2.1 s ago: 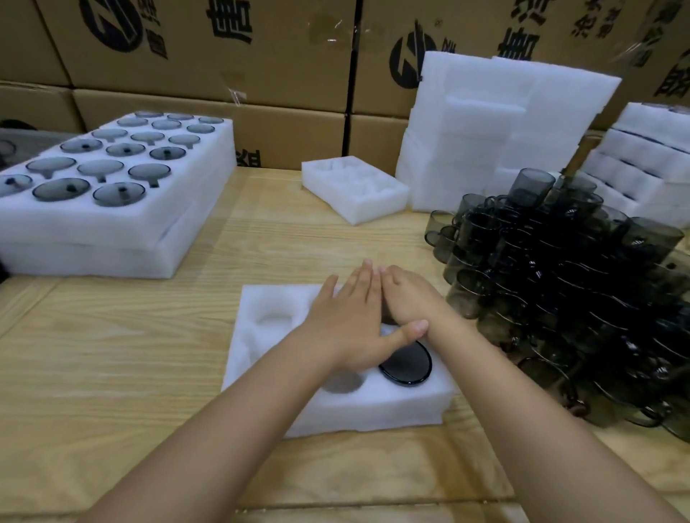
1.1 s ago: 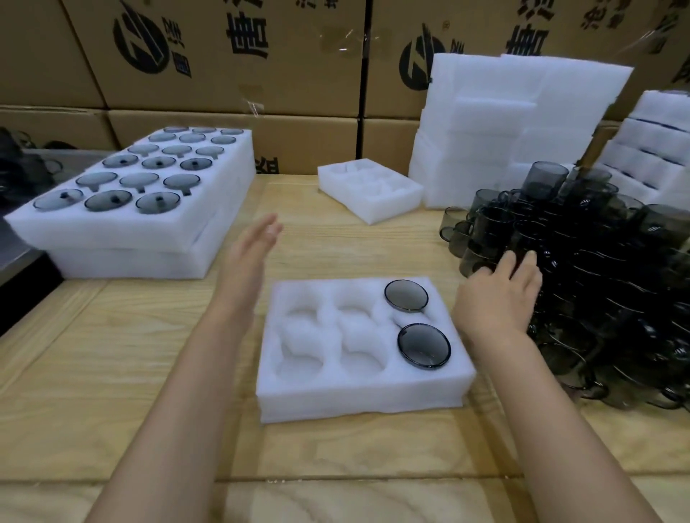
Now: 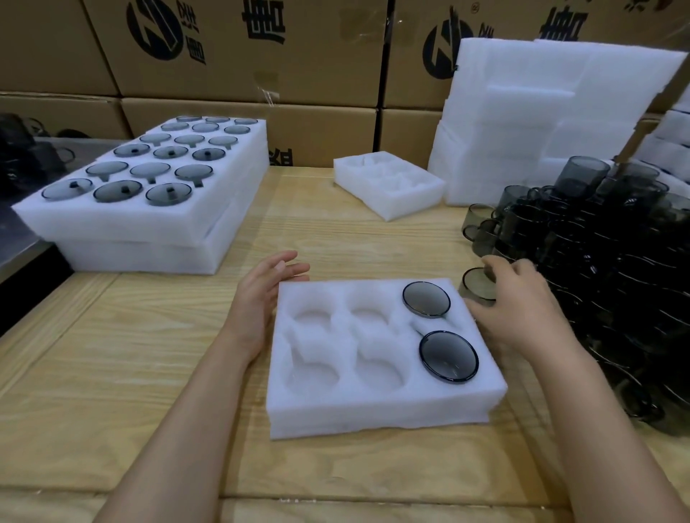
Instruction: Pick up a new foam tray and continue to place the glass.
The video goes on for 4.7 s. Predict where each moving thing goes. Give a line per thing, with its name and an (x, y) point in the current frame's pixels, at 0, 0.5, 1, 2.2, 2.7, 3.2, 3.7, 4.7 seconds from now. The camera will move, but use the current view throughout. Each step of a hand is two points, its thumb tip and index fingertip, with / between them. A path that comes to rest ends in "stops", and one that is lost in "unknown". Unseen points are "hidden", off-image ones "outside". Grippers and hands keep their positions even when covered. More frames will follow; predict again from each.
white foam tray: (382, 354) (387, 352) (387, 352) (387, 352) (387, 352) (387, 352) (399, 352) (400, 353)
smoky glass mug: (482, 288) (375, 282) (377, 292) (378, 303) (389, 304) stops
smoky glass mug: hidden hidden (554, 319) (554, 319) (530, 314) (508, 310) (440, 232) (333, 297)
left hand: (285, 267)/(299, 256) (311, 292)/(322, 276) (313, 289)/(323, 276) (358, 288)/(364, 261) (296, 269)/(304, 259) (308, 276)/(321, 260) (313, 264)/(328, 253) (324, 275)/(339, 275)
right hand: (458, 297)/(487, 254) (347, 260)/(377, 262) (343, 294)/(371, 271) (385, 270)/(388, 263) (517, 278)/(547, 283) (495, 298)/(504, 303) (417, 224)/(440, 189) (308, 322)/(311, 282)

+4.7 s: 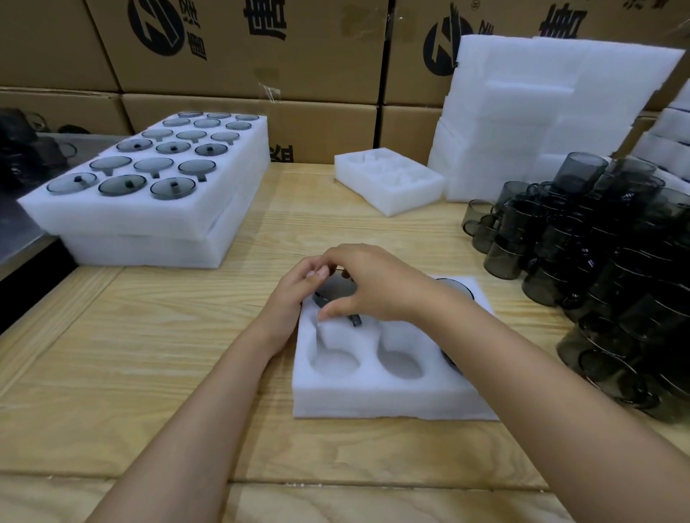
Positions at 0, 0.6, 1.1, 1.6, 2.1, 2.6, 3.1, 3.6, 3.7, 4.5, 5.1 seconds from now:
smoky glass mug: (606, 382) (606, 382) (583, 378) (563, 375) (558, 381) (548, 317) (410, 341) (401, 344) (402, 341) (403, 347) (404, 351)
left hand: (327, 267)/(341, 268) (327, 280)/(350, 253) (328, 278)/(337, 256) (328, 278)/(339, 258) (324, 278)/(338, 260) (330, 279)/(339, 260) (327, 280)/(340, 261) (328, 279)/(340, 259) (328, 279)/(340, 260) (331, 279)/(341, 254) (329, 284)/(339, 259)
right hand: (312, 313)/(314, 275) (350, 273)/(340, 258) (513, 286)/(529, 282) (540, 379)/(561, 381) (526, 394)/(543, 369) (518, 325)/(558, 257) (393, 349)/(380, 297) (369, 373)/(362, 307) (363, 371)/(363, 314) (335, 315)/(339, 275) (628, 314)/(668, 288)

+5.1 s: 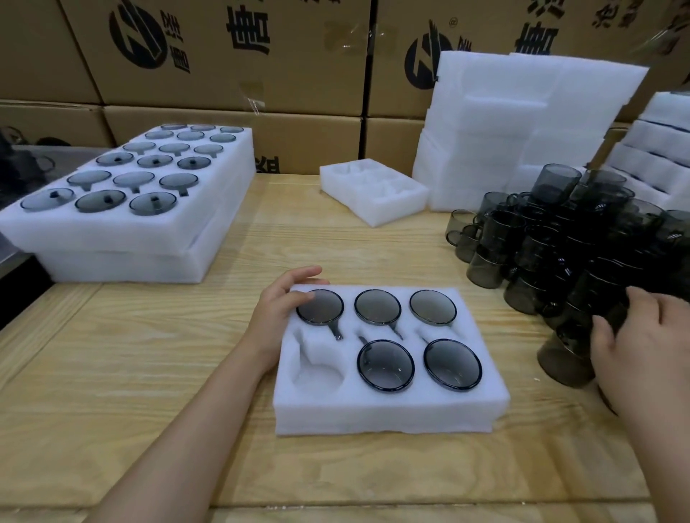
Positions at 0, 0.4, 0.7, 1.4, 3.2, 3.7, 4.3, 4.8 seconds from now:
white foam tray: (386, 356) (386, 356) (386, 356) (386, 356) (386, 356) (383, 356) (336, 284) (293, 215)
smoky glass mug: (609, 327) (599, 327) (546, 295) (318, 336) hidden (264, 164) stops
left hand: (313, 297)/(322, 273) (310, 298)/(322, 273) (314, 296)/(323, 271) (311, 297)/(325, 273) (279, 290)/(305, 272) (320, 292)/(315, 267) (360, 317)/(358, 264) (308, 230)/(309, 200)
right hand: (604, 323)/(640, 296) (606, 322)/(619, 319) (551, 295)/(547, 293) (343, 354)/(341, 351) (248, 358)/(263, 290) (380, 323)/(385, 278) (436, 258)/(420, 248) (385, 284)/(382, 277)

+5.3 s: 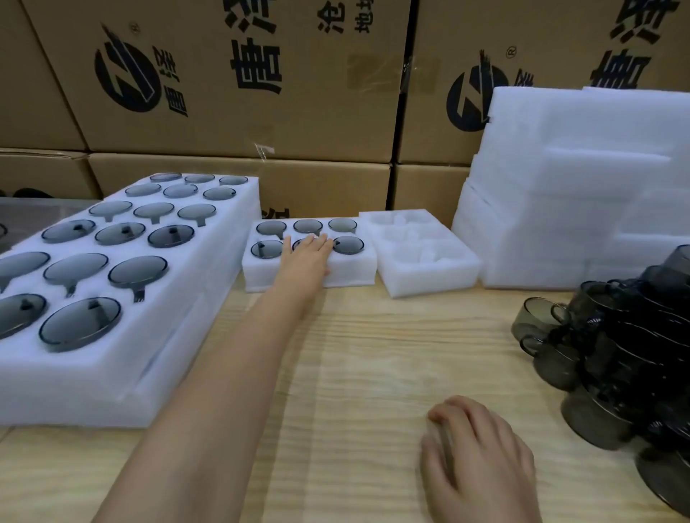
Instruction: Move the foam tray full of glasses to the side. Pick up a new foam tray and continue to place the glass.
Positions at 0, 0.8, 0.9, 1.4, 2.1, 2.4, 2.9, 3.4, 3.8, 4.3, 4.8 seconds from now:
white foam tray: (309, 252) (302, 234) stops
white foam tray: (418, 249) (418, 249) (418, 249) (434, 297) outside outside outside outside outside stops
smoky glass mug: hidden hidden hidden hidden outside outside outside (622, 380) (611, 418) outside outside
left hand: (320, 261)/(327, 233) (317, 259)/(325, 213) (373, 269)/(386, 225) (428, 345)/(437, 313) (272, 473)/(281, 425) (253, 433)/(242, 390) (290, 521)/(310, 425) outside/(310, 426) stops
right hand: (428, 446)/(428, 433) (425, 439)/(432, 416) (426, 440)/(432, 419) (438, 422)/(443, 397) outside/(517, 508) outside (632, 420)/(618, 383) (642, 368)/(629, 352) (604, 369)/(599, 376) outside outside/(528, 453)

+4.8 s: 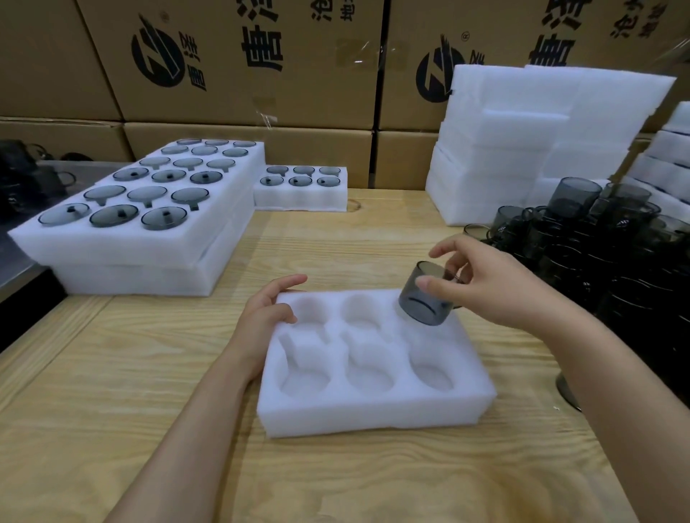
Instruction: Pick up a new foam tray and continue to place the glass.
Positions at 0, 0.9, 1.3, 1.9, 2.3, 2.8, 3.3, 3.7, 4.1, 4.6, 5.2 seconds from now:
smoky glass mug: (428, 293) (414, 301) (414, 303) (422, 306) stops
smoky glass mug: hidden (560, 275) (560, 275) (556, 278) (463, 250) (366, 300) (367, 303) stops
smoky glass mug: (501, 286) (501, 286) (501, 286) (501, 286) (501, 286) (501, 286) (501, 286) (501, 286) (501, 286) (492, 288) (478, 301)
left hand: (294, 322)/(310, 280) (296, 324)/(313, 281) (297, 323)/(314, 281) (300, 316)/(315, 278) (303, 303)/(311, 277) (304, 300)/(311, 276) (308, 299)/(315, 277) (307, 299)/(316, 278) (304, 307)/(317, 279) (304, 307)/(316, 279) (300, 291)/(316, 277)
right hand: (417, 281)/(426, 262) (387, 289)/(400, 267) (383, 291)/(392, 268) (551, 273)/(567, 261) (455, 242)/(460, 245) (348, 294)/(361, 255) (346, 307)/(349, 283) (322, 307)/(331, 271) (338, 280)/(340, 265) (493, 285)/(495, 277) (454, 280)/(481, 279)

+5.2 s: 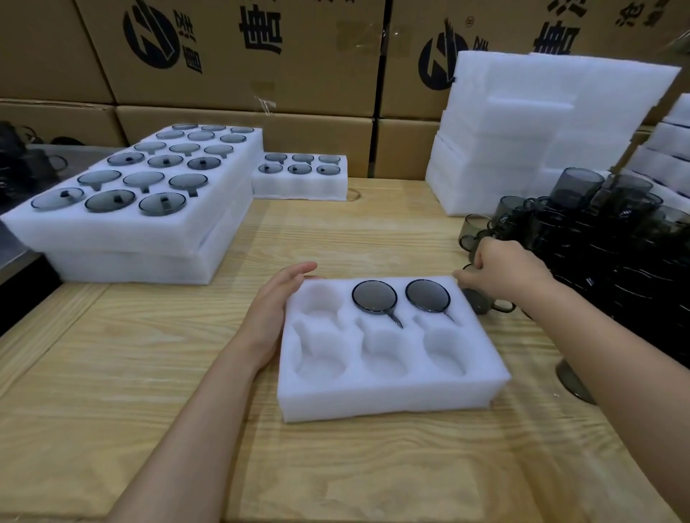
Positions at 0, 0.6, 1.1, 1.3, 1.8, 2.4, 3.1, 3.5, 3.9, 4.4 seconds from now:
white foam tray: (388, 346) (386, 347) (389, 347) (389, 347) (389, 347) (394, 349) (383, 333) stops
smoky glass mug: (481, 290) (326, 276) (318, 296) (323, 302) (320, 305) (321, 302) (329, 282) stops
smoky glass mug: hidden hidden hidden hidden hidden hidden (624, 300) (624, 300) (617, 293) (467, 298)
left hand: (302, 279)/(318, 266) (297, 271)/(320, 267) (301, 267)/(327, 278) (299, 270)/(324, 276) (289, 262)/(305, 248) (310, 284)/(321, 255) (318, 291)/(312, 257) (310, 292)/(311, 258) stops
right hand: (456, 269)/(482, 268) (309, 230)/(338, 246) (292, 261)/(318, 259) (296, 267)/(321, 268) (300, 275)/(299, 258) (325, 284)/(328, 269) (391, 314)/(396, 278) (599, 282)/(649, 286) (607, 275)/(613, 280) (471, 305)/(476, 307)

